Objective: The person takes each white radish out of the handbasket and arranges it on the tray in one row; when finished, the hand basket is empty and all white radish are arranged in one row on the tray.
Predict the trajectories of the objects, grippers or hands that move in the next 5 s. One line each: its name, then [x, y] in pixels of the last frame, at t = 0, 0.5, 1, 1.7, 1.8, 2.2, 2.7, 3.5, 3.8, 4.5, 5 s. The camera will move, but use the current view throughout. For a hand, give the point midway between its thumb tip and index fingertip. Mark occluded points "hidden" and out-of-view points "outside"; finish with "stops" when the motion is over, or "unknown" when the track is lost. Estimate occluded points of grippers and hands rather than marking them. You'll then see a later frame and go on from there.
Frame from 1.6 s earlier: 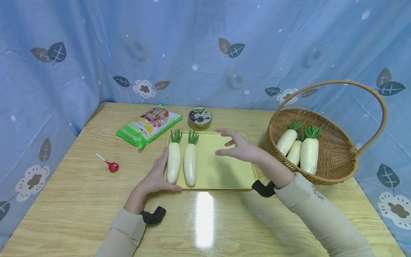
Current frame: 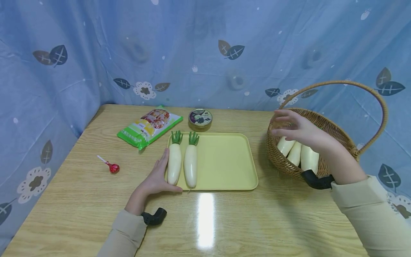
right hand: [276, 120] [291, 119] [298, 120] [305, 124] [307, 125] [309, 129] [308, 134] [305, 139] stops

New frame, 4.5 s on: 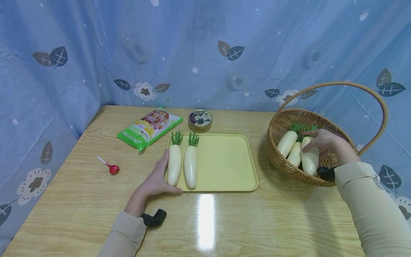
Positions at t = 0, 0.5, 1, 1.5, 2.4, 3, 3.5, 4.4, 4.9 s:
white radish with green leaves: [310, 154] [311, 153] [313, 148] [315, 144] [311, 144] [301, 146] [287, 148] [262, 151] [250, 154]
right hand: [306, 142] [305, 141] [309, 135] [314, 130] [309, 127] [298, 128] [285, 129] [259, 134] [246, 139]

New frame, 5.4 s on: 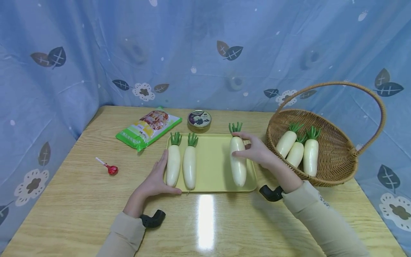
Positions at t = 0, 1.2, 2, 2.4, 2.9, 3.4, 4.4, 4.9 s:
white radish with green leaves: [238, 158] [217, 165] [207, 165] [201, 166] stops
right hand: [233, 144] [213, 153] [203, 153] [197, 154] [196, 154] [194, 153] [195, 152] [197, 150]

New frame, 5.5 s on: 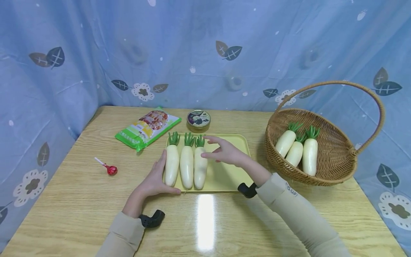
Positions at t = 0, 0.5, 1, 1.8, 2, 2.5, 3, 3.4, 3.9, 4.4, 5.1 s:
right hand: [203, 146] [213, 141] [229, 136] [258, 126] [264, 123] [276, 121] [290, 118] [301, 119] [308, 125] [312, 133] [309, 139]

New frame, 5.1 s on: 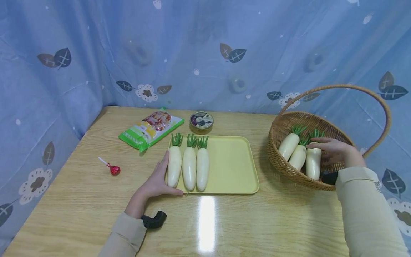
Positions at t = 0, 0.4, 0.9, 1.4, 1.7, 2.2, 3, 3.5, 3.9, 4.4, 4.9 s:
white radish with green leaves: [313, 159] [314, 159] [314, 158] [315, 156] [315, 151] [313, 145] [301, 143] [289, 145] [286, 146] [282, 151] [266, 153]
right hand: [312, 142] [312, 146] [312, 147] [312, 145] [312, 140] [312, 132] [298, 127] [285, 129] [282, 129] [278, 133] [262, 136]

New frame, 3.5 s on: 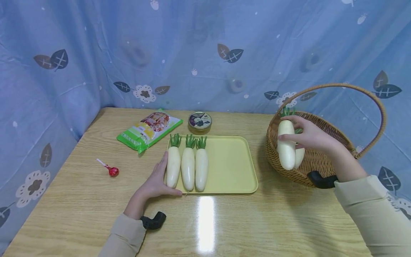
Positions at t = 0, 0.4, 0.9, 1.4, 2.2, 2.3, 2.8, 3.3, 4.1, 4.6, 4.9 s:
white radish with green leaves: [286, 143] [284, 144] [279, 149] [265, 151] [242, 156] [240, 157] [230, 162] [222, 165] [217, 166] stops
right hand: [283, 128] [280, 128] [276, 133] [260, 135] [238, 143] [236, 144] [225, 150] [217, 153] [211, 156] stops

